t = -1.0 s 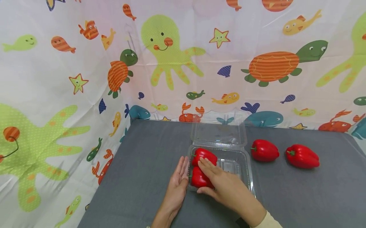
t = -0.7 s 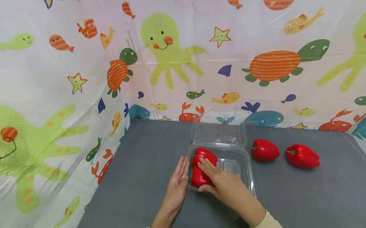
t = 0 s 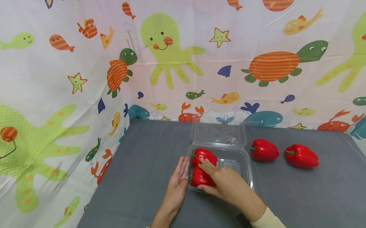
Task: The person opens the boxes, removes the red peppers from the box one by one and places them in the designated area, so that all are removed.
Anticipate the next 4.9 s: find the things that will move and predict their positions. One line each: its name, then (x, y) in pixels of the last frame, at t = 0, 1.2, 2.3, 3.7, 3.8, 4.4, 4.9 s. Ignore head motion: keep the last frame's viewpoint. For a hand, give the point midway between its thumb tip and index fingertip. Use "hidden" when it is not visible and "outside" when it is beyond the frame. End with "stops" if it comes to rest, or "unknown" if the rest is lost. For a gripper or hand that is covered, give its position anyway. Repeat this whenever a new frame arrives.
red bell pepper: (202, 177) (202, 177) (203, 177) (204, 176) (205, 176) (206, 177) (209, 174)
right hand: (199, 176) (199, 176) (200, 176) (204, 175) (204, 175) (206, 174) (208, 173)

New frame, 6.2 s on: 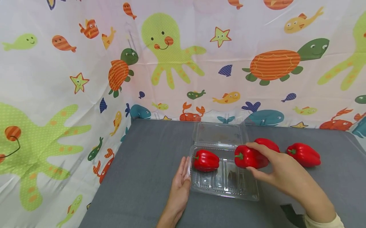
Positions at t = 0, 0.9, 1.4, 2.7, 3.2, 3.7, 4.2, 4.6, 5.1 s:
red bell pepper: (251, 157) (268, 159) (273, 165) (274, 175) stops
right hand: (248, 160) (266, 164) (272, 168) (269, 174) (268, 174) (269, 173) (265, 167) (248, 162) (226, 158)

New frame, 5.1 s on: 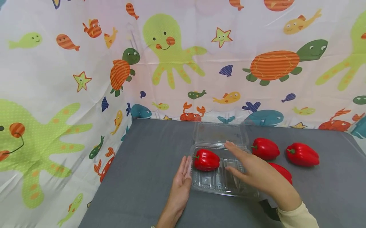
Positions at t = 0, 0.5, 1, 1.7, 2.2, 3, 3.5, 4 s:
right hand: (226, 157) (214, 160) (209, 161) (207, 160) (206, 159) (206, 159) (208, 158) (212, 158)

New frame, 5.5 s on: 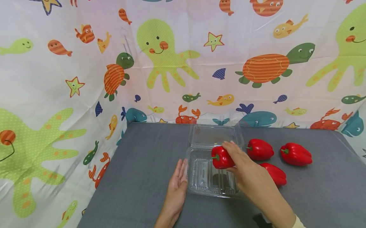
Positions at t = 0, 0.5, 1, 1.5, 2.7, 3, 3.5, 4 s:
red bell pepper: (224, 158) (233, 157) (244, 157) (255, 155) (289, 157) (296, 160) (302, 166) (305, 170)
right hand: (226, 159) (234, 158) (246, 158) (256, 156) (292, 159) (299, 161) (306, 164) (310, 171)

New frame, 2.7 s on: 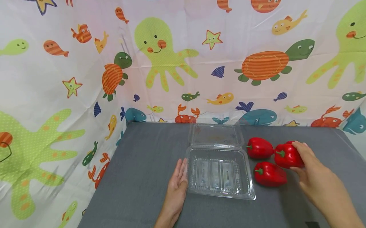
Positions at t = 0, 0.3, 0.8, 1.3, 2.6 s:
red bell pepper: (289, 156) (296, 159) (303, 164) (305, 168) (303, 175)
right hand: (292, 158) (299, 160) (307, 163) (310, 170) (306, 176)

